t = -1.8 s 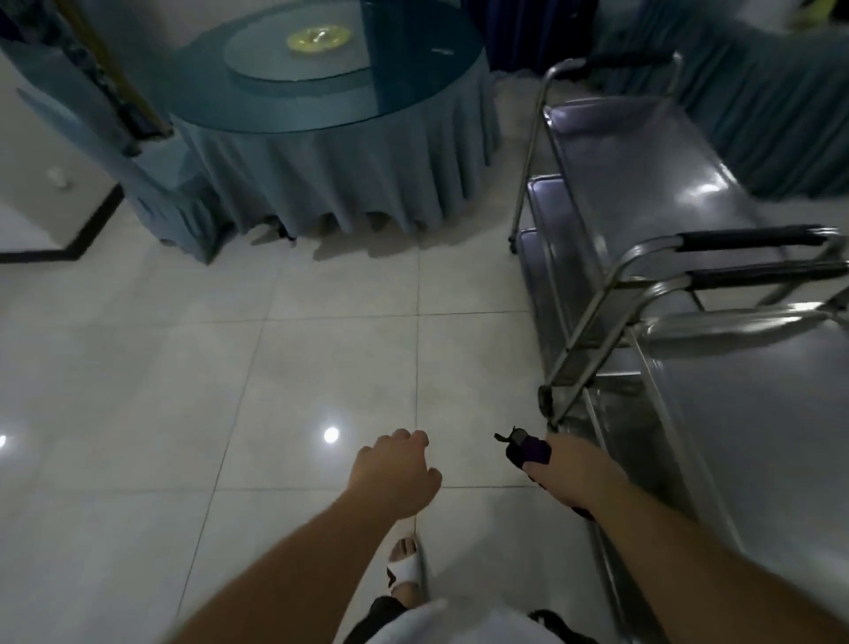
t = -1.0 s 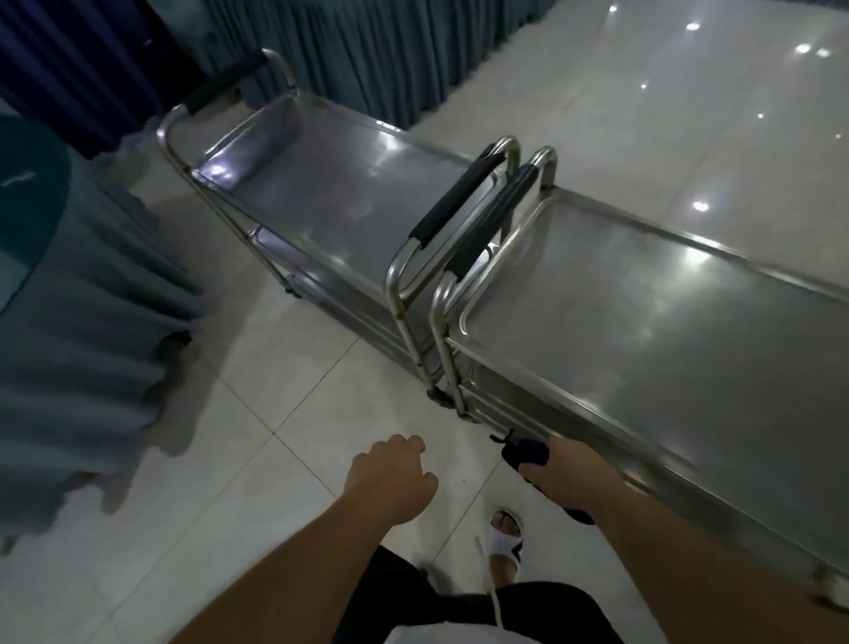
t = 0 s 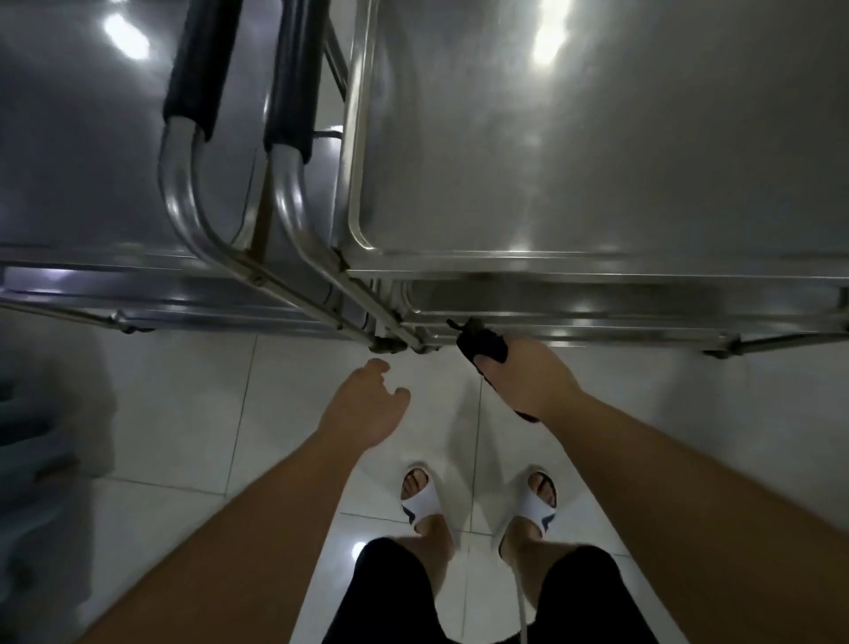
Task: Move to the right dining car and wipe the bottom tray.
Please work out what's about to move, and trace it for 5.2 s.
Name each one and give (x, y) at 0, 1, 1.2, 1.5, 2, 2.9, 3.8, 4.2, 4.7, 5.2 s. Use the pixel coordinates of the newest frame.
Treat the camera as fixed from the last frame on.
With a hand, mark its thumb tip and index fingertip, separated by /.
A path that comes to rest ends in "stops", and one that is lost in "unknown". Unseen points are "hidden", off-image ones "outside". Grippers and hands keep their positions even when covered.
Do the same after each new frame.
purple and grey cleaning cloth: (484, 347) (459, 280) (574, 276) (554, 245) (504, 251) (427, 293) (562, 286) (607, 280) (692, 279) (660, 284)
left hand: (404, 386)/(387, 364) (381, 289)/(381, 302) (382, 290)/(380, 303) (381, 291)/(380, 303) (382, 291)/(380, 304) (380, 290)/(375, 307) (388, 298)/(381, 299) (490, 335)/(486, 322) (552, 282)/(535, 257) (543, 287)/(531, 256)
right hand: (478, 353)/(495, 364) (443, 298)/(444, 274) (553, 284)/(566, 266) (526, 245)/(543, 230) (489, 265)/(492, 244) (417, 322)/(407, 301) (544, 298)/(548, 273) (577, 286)/(589, 262) (671, 286)/(685, 264) (639, 299)/(643, 274)

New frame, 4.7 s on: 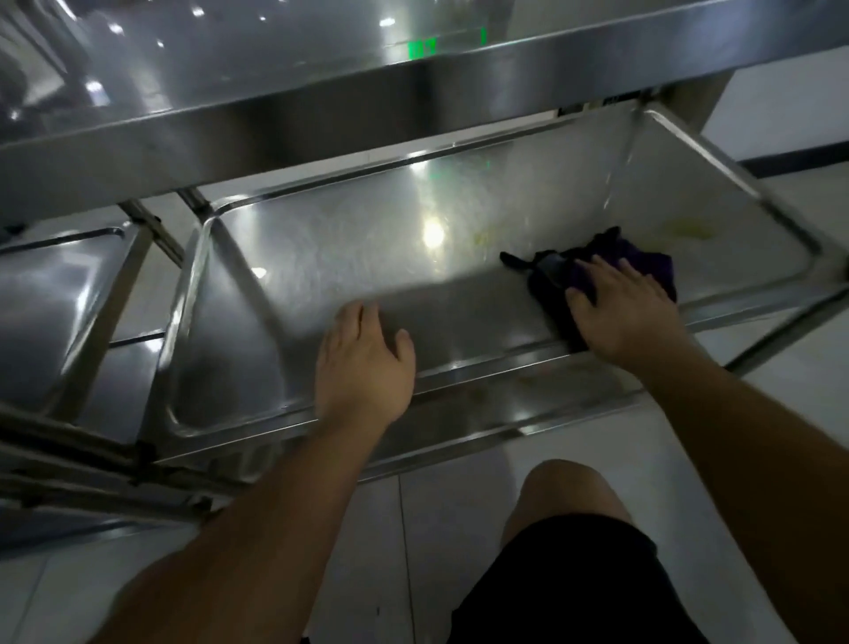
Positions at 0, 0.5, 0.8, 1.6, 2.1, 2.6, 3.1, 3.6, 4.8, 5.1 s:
purple and grey cleaning cloth: (597, 276) (555, 292) (769, 247) (611, 283) (681, 197) (684, 224) (487, 203) (550, 256) (601, 297) (508, 315)
left hand: (397, 327)/(370, 301) (394, 342)/(368, 305) (396, 344)/(368, 305) (458, 319)/(424, 283) (463, 325)/(426, 284) (464, 323)/(426, 281) (469, 325)/(427, 284) (443, 334)/(418, 307) (278, 367)/(251, 340) (285, 370)/(255, 337)
right hand: (572, 291)/(580, 263) (535, 320)/(529, 289) (737, 252)/(749, 237) (590, 305)/(586, 273) (647, 205)/(656, 198) (660, 230)/(670, 212) (462, 217)/(464, 204) (524, 271)/(526, 243) (568, 294)/(594, 309) (467, 326)/(504, 303)

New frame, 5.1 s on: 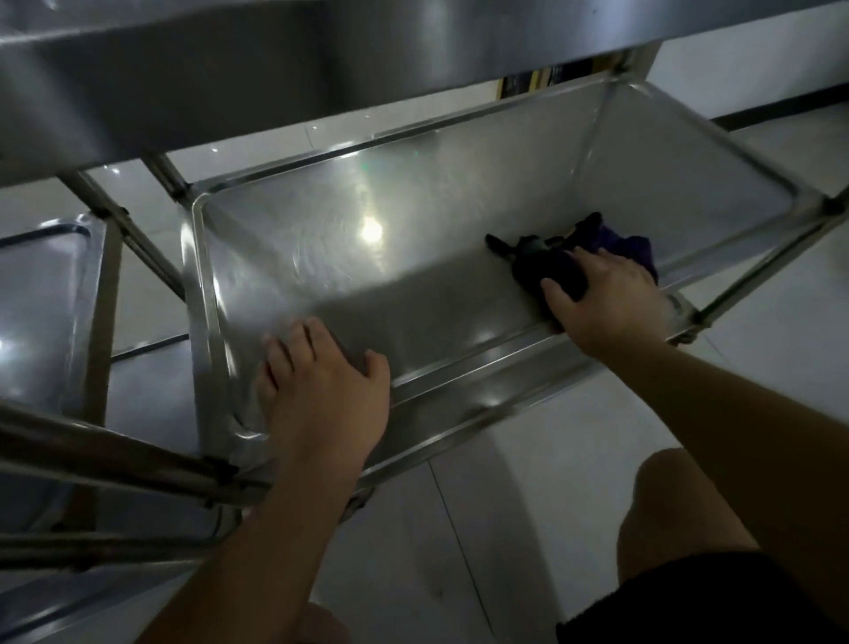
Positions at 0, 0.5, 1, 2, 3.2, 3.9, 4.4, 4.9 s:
purple and grey cleaning cloth: (581, 263) (569, 272) (469, 337) (455, 439) (412, 412) (315, 425) (455, 334) (321, 441)
left hand: (366, 350)/(311, 322) (368, 351)/(311, 320) (360, 345)/(316, 315) (403, 515)/(392, 467) (313, 487)/(316, 496) (311, 490)/(310, 500) (308, 487)/(308, 499) (306, 484)/(310, 492)
right hand: (545, 278)/(567, 255) (546, 287)/(558, 274) (468, 353)/(476, 331) (458, 454)/(462, 423) (407, 437)/(400, 409) (308, 458)/(292, 432) (429, 344)/(446, 324) (314, 487)/(291, 471)

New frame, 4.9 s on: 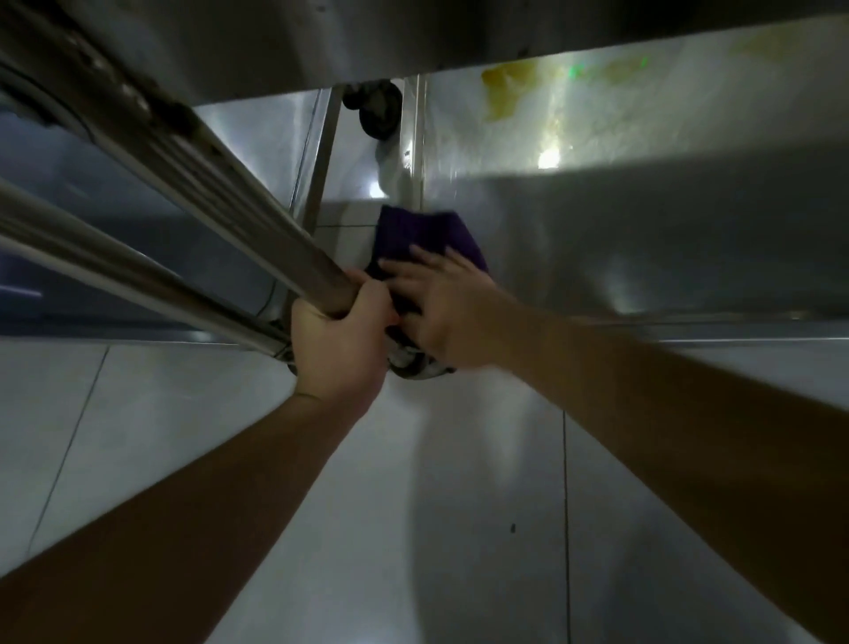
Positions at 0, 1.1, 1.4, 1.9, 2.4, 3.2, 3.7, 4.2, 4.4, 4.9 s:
purple and grey cleaning cloth: (424, 250) (709, 273) (839, 269) outside outside outside (826, 174) (713, 160) (828, 136) outside
left hand: (380, 293)/(381, 303) (477, 419)/(475, 422) (612, 387)/(615, 385) (746, 293)/(729, 239) (764, 289)/(712, 232) (742, 291)/(703, 234) (745, 294)/(699, 236) (758, 292)/(702, 236) (750, 293)/(701, 236) (749, 294)/(700, 237)
right hand: (393, 309)/(370, 275) (687, 310)/(666, 262) (816, 301)/(794, 255) outside outside outside (809, 212)/(785, 169) (698, 189)/(674, 157) (821, 162)/(792, 138) outside

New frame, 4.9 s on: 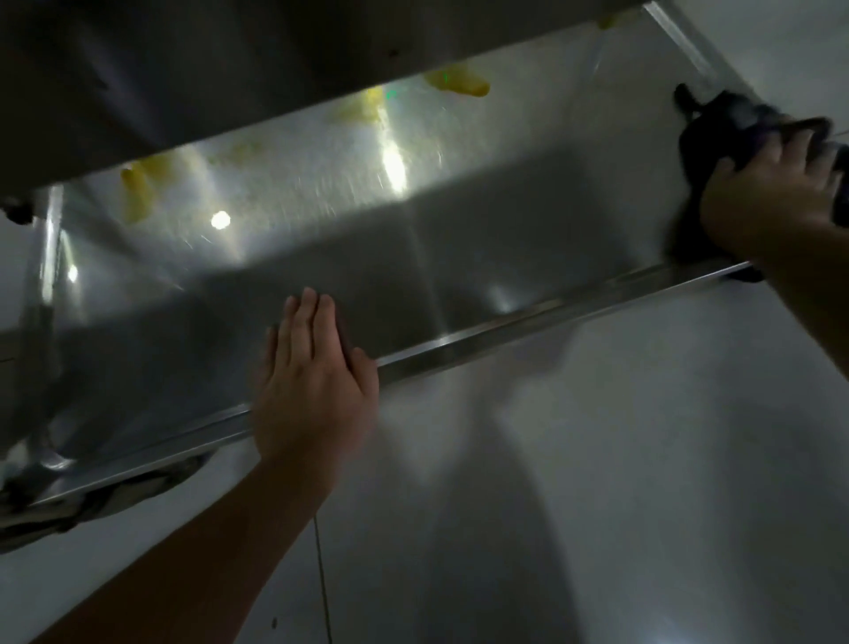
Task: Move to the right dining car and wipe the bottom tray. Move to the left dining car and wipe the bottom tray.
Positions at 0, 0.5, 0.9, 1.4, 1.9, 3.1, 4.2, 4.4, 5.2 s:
purple and grey cleaning cloth: (749, 146) (499, 275) (678, 221) (392, 326) (379, 445) hidden hidden hidden hidden
left hand: (351, 345)/(316, 299) (351, 344)/(319, 296) (352, 343)/(320, 296) (317, 364)/(317, 295) (292, 486)/(300, 443) unknown
right hand: (722, 162)/(775, 144) (492, 335)/(506, 276) (639, 241)/(677, 220) (396, 397)/(386, 344) (396, 473)/(395, 437) unknown

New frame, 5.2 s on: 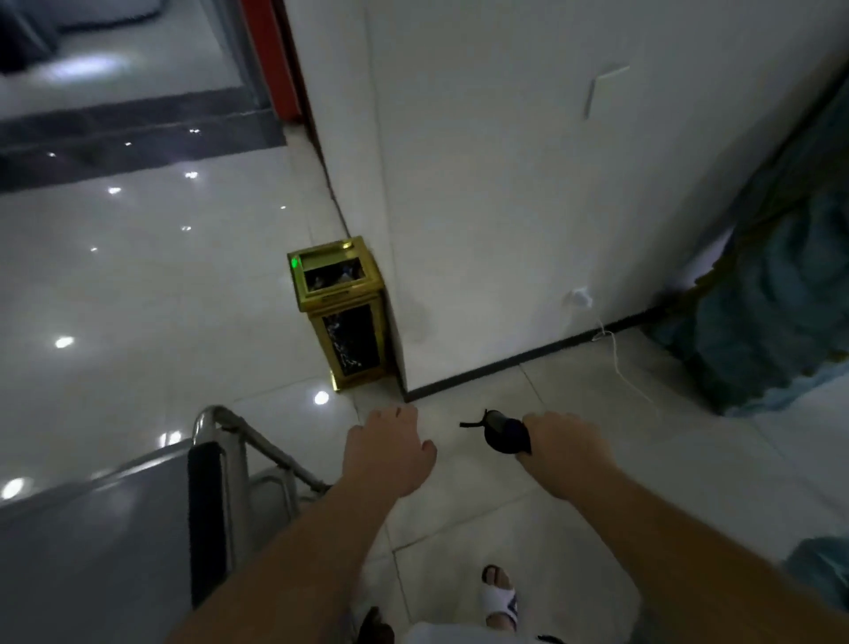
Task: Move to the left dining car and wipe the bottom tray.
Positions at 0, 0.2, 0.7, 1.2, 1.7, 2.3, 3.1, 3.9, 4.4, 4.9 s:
purple and grey cleaning cloth: (507, 433) (466, 376) (332, 301) (263, 248) (161, 252) outside outside (155, 396) (193, 462) (254, 508)
left hand: (431, 435)/(413, 408) (396, 400)/(374, 379) (292, 328)/(273, 327) (222, 286)/(203, 290) (135, 292)/(114, 309) outside (21, 385)/(31, 417) (190, 373)/(210, 389) (236, 428)/(251, 441) (277, 475)/(287, 488)
right hand: (523, 443)/(532, 445) (480, 384)/(487, 380) (343, 308)/(342, 294) (272, 249)/(273, 244) (173, 247)/(176, 243) outside outside (146, 389)/(143, 397) (187, 457)/(181, 460) (253, 500)/(247, 509)

